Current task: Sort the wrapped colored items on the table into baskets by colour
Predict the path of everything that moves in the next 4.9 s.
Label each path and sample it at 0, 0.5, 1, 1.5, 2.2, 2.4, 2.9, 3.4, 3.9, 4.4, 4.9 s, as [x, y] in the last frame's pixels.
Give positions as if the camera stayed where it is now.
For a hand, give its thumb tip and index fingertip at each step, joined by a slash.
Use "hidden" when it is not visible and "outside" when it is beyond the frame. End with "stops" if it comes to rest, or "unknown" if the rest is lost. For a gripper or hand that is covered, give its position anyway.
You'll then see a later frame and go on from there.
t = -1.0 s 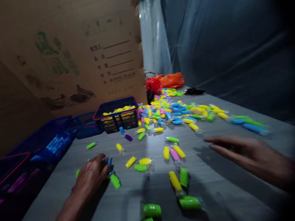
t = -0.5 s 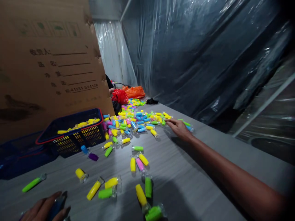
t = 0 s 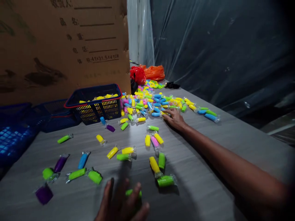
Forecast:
green wrapped item: [77, 174] [77, 174] [77, 174] [77, 174] [79, 161] [72, 178] [79, 178] [72, 178] [91, 182] [76, 193] [100, 197]
green wrapped item: [95, 177] [95, 177] [95, 177] [95, 177] [95, 177] [95, 177] [95, 177] [95, 177] [94, 177] [81, 173] [97, 189]
green wrapped item: [123, 157] [123, 156] [111, 162] [106, 159] [106, 159] [106, 159] [106, 159] [106, 159] [106, 159] [112, 155] [105, 171]
bunch of green wrapped items: hidden hidden [114, 170] [110, 170] [110, 170] [110, 170] [107, 170] [110, 176] [112, 175] [109, 164] [101, 181]
yellow wrapped item: [112, 152] [115, 151] [101, 145] [98, 142] stops
yellow wrapped item: [128, 150] [128, 150] [106, 155] [102, 154] stops
yellow wrapped item: [159, 139] [153, 147] [126, 150] [124, 148] [124, 148] [124, 148] [124, 148] [124, 148] [124, 148] hidden hidden
green wrapped item: [153, 128] [142, 134] [117, 141] stops
blue wrapped item: [156, 114] [140, 125] [119, 132] [122, 128] stops
yellow wrapped item: hidden [146, 129] [124, 135] [124, 138] stops
right hand: [164, 115]/[163, 112] [147, 132]/[145, 127] [122, 136]/[121, 130] [133, 132]/[132, 132] [134, 134]/[132, 132] [122, 150]/[118, 148] [112, 171]/[110, 172] [115, 178]/[113, 176] [118, 181]/[115, 177] [103, 176]/[98, 167] [96, 194]/[97, 193]

